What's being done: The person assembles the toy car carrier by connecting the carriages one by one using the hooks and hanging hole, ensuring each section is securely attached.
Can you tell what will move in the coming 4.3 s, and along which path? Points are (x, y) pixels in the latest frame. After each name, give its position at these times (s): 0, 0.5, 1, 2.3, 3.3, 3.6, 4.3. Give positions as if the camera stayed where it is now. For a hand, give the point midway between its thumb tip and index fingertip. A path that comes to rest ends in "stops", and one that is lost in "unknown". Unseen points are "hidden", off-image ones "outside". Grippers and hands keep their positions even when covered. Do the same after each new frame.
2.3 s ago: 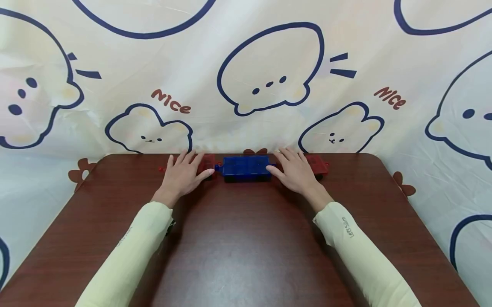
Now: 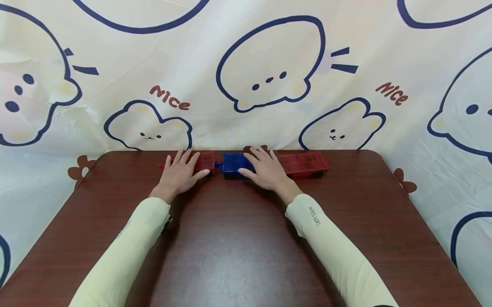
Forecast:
right hand: (237, 162) (229, 162) (224, 163) stops

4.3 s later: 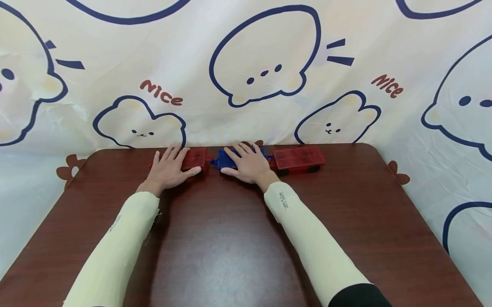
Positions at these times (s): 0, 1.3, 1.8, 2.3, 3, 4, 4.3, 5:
right hand: (218, 159) (217, 159) (217, 159) (217, 159) (229, 154) (251, 151) (256, 150) (265, 151)

